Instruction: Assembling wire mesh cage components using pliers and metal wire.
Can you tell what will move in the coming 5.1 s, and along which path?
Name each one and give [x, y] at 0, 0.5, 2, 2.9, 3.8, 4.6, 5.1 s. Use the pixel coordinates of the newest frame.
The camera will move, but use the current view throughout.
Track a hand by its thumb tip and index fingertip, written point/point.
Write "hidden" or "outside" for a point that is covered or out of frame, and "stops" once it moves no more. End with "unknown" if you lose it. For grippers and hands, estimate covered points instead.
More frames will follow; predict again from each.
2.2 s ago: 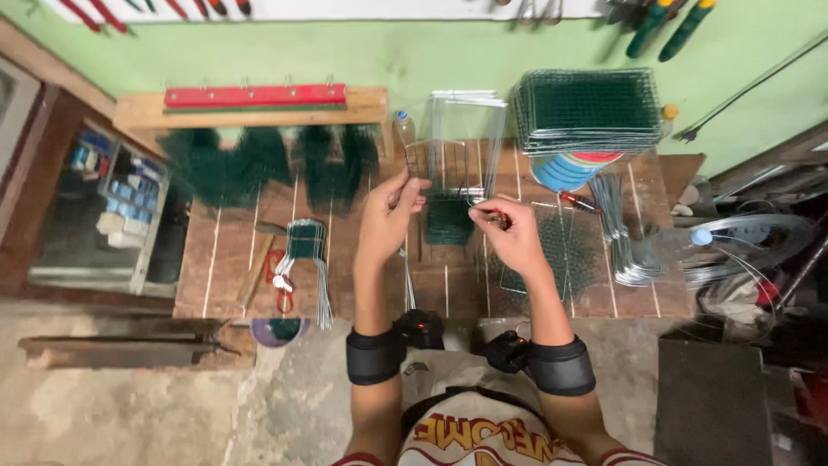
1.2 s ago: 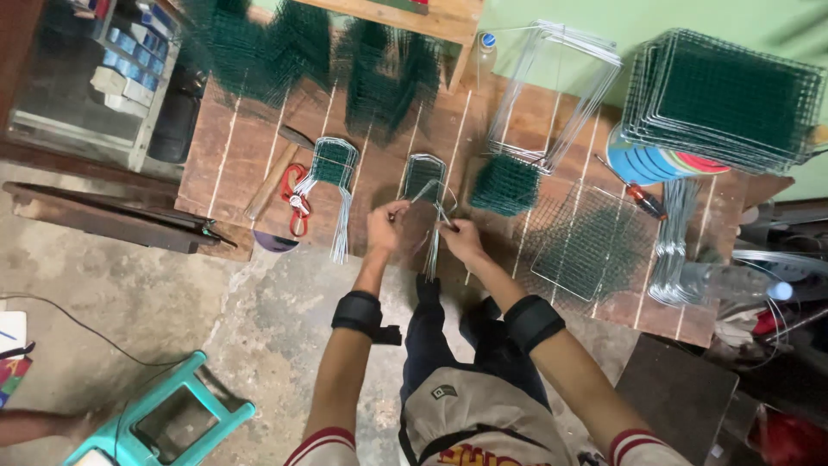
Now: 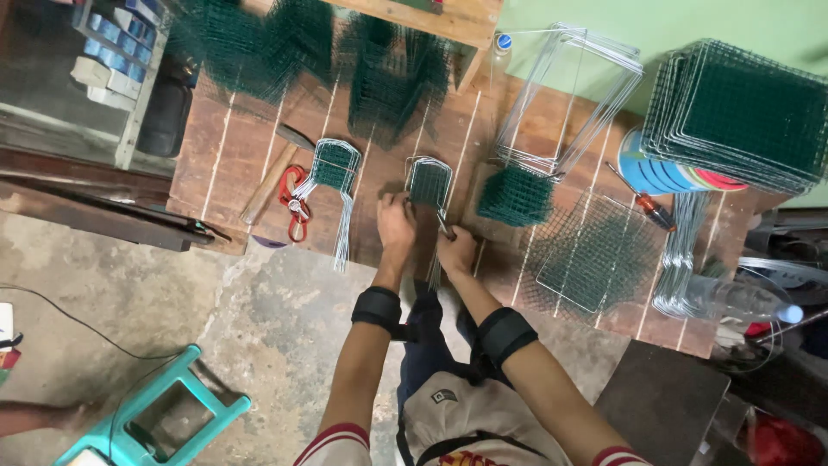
red-handled pliers: [446, 230] [454, 230] [472, 244] [689, 350] [734, 386] [758, 373] [756, 362]
bent wire frame with green mesh attached: [427, 185] [432, 185] [452, 192] stops
left hand: [408, 204]/[407, 193] [421, 211]/[401, 178] [416, 222]/[407, 196] [587, 334]/[605, 310] [580, 333]/[596, 311] [681, 352]/[701, 329] [685, 342]/[707, 323]
right hand: [442, 230]/[442, 235] [448, 224]/[448, 230] [458, 246]/[455, 251] [703, 325]/[679, 341] [746, 359]/[727, 375] [725, 362]/[729, 350] [719, 353]/[725, 333]

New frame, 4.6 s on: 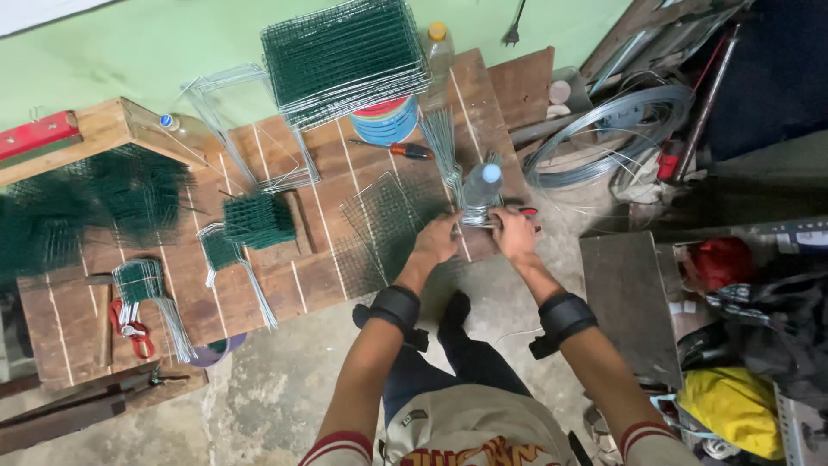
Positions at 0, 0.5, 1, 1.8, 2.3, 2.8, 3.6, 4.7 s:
red-handled pliers: [521, 214] [516, 206] hidden hidden [510, 224] [466, 255] [319, 223] [284, 187]
bent silver wire: hidden hidden hidden hidden [462, 214] [401, 231] [116, 250] [97, 238]
left hand: [459, 237]/[462, 210] [455, 228]/[463, 203] [467, 209]/[464, 206] [459, 208]/[460, 202] [454, 213]/[459, 204] [407, 253]/[409, 221] [132, 272]/[105, 239] [104, 259]/[84, 228]
right hand: [496, 222]/[490, 211] [489, 218]/[481, 201] [480, 218]/[479, 207] [488, 230]/[478, 217] [486, 245]/[477, 230] [445, 262]/[446, 250] [302, 235]/[294, 195] [266, 213]/[263, 167]

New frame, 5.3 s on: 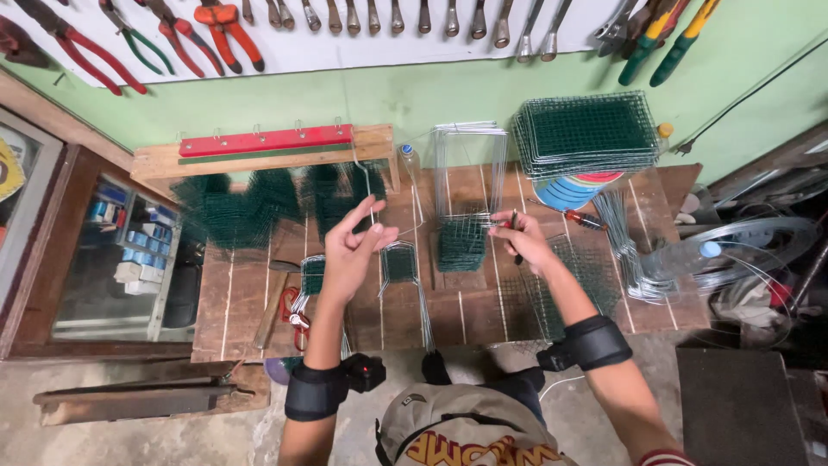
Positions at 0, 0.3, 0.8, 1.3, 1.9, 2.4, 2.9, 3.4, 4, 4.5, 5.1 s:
red-handled pliers: [515, 233] [539, 245] [603, 274] [588, 259] [534, 212] [522, 218] [530, 223] [532, 223] [526, 224] [530, 227] [533, 231]
bent silver wire: [388, 220] [398, 213] [416, 223] [425, 212] [442, 185] [452, 192] [457, 199] [456, 204] [461, 189] [464, 190] [475, 182]
small green mesh square: [468, 233] [506, 242] [559, 270] [528, 237] [475, 179] [475, 186] [473, 206] [477, 199] [471, 204] stops
left hand: [377, 228]/[369, 196] [388, 220]/[384, 187] [403, 230]/[401, 195] [412, 218]/[418, 183] [404, 194]/[418, 152] [419, 200]/[436, 166] [426, 195]/[448, 172] [490, 226]/[418, 165] [469, 224]/[441, 167] [480, 239]/[460, 181] [480, 230]/[460, 180]
right hand: [494, 232]/[491, 217] [521, 238]/[521, 230] [582, 272]/[578, 268] [593, 271]/[571, 268] [514, 195]/[530, 162] [505, 199]/[522, 185] [500, 208]/[537, 208] [500, 211]/[549, 176] [508, 211]/[518, 189] [509, 213]/[525, 186] [519, 219]/[525, 188]

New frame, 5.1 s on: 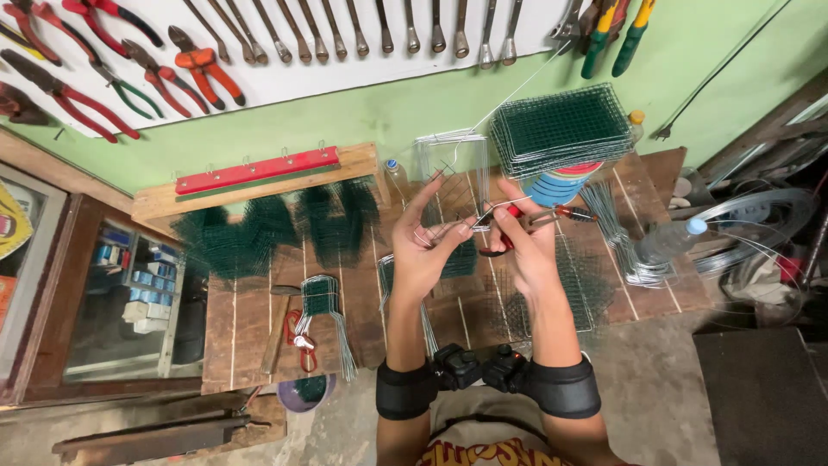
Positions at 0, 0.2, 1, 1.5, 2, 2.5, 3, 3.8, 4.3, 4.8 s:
red-handled pliers: [515, 223] [514, 224] [515, 229] [514, 232] [521, 234] [518, 236] [520, 241] [522, 234] stops
left hand: [462, 226]/[438, 181] [459, 229]/[438, 180] [459, 239]/[444, 185] [457, 240]/[440, 186] [460, 243]/[445, 188] [449, 246]/[438, 192] [450, 243]/[441, 191] [458, 245]/[444, 192] stops
right hand: [500, 212]/[503, 183] [498, 216]/[493, 202] [502, 233]/[496, 219] [497, 233]/[490, 219] [503, 233]/[497, 226] [490, 237]/[486, 228] [489, 234]/[485, 225] [498, 227]/[496, 225] stops

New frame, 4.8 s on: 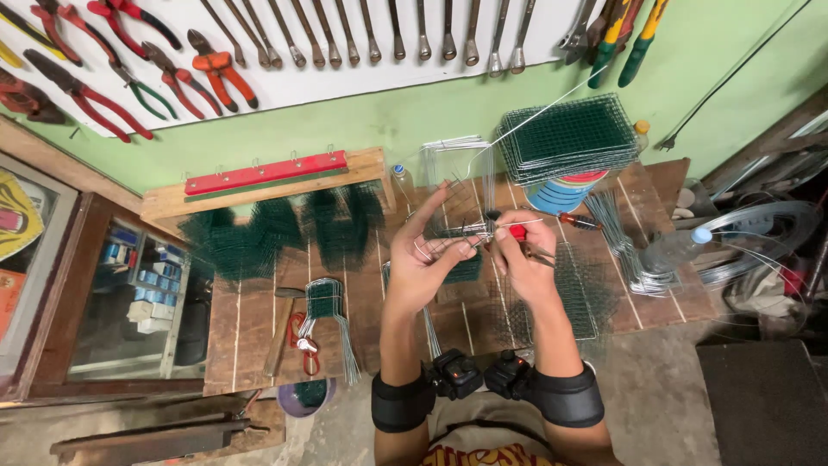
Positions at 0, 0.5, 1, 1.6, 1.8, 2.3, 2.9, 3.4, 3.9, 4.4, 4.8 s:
red-handled pliers: [521, 238] [494, 231] [498, 230] [499, 231] [503, 227] [523, 204] [514, 208] [520, 208] [536, 199] [500, 220] [498, 221]
small green mesh square: [453, 220] [437, 219] [434, 218] [441, 221] [445, 222] [456, 236] [449, 232] [451, 240] [445, 232] [436, 236] [435, 241]
left hand: [464, 246]/[444, 191] [449, 236]/[426, 188] [445, 236]/[419, 189] [456, 239]/[433, 188] [456, 241]/[434, 191] [464, 249]/[457, 197] [453, 247]/[444, 196] [457, 253]/[450, 200] [461, 253]/[449, 195] [460, 237]/[442, 213] [462, 240]/[444, 224]
right hand: [498, 231]/[497, 225] [490, 237]/[481, 226] [489, 227]/[498, 232] [493, 227]/[495, 228] [491, 225]/[502, 225] [501, 245]/[528, 214] [498, 245]/[513, 213] [507, 252]/[526, 218] [509, 252]/[534, 215] [503, 226]/[502, 228] [498, 224]/[501, 234]

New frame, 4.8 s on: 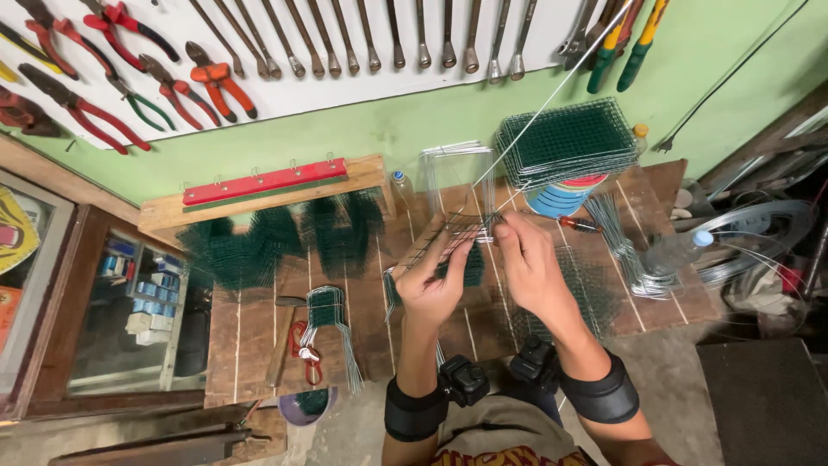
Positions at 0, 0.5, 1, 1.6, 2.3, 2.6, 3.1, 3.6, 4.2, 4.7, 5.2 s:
red-handled pliers: [499, 223] [503, 227] [520, 230] [531, 231] [520, 226] [519, 234] [531, 236] [528, 238] [534, 239] stops
bent silver wire: [468, 194] [451, 183] [456, 190] [483, 213] [460, 194] [453, 185] [474, 175] [480, 185] [471, 190] stops
small green mesh square: [437, 243] [433, 235] [436, 241] [443, 256] [437, 239] [436, 235] [462, 214] [466, 224] stops
left hand: [463, 242]/[446, 226] [458, 247]/[428, 203] [460, 259]/[434, 209] [472, 270]/[451, 232] [460, 257]/[427, 209] [459, 249]/[425, 198] [458, 239]/[433, 208] [474, 250]/[450, 199] [466, 254]/[457, 213] [466, 252]/[450, 217] [469, 257]/[449, 217]
right hand: [500, 225]/[502, 235] [501, 229]/[505, 239] [507, 251]/[524, 235] [520, 264]/[526, 232] [496, 263]/[500, 209] [494, 230]/[487, 217] [517, 220]/[511, 218] [510, 222]/[509, 228] [524, 223]/[523, 222] [523, 223]/[520, 216] [521, 225]/[516, 218]

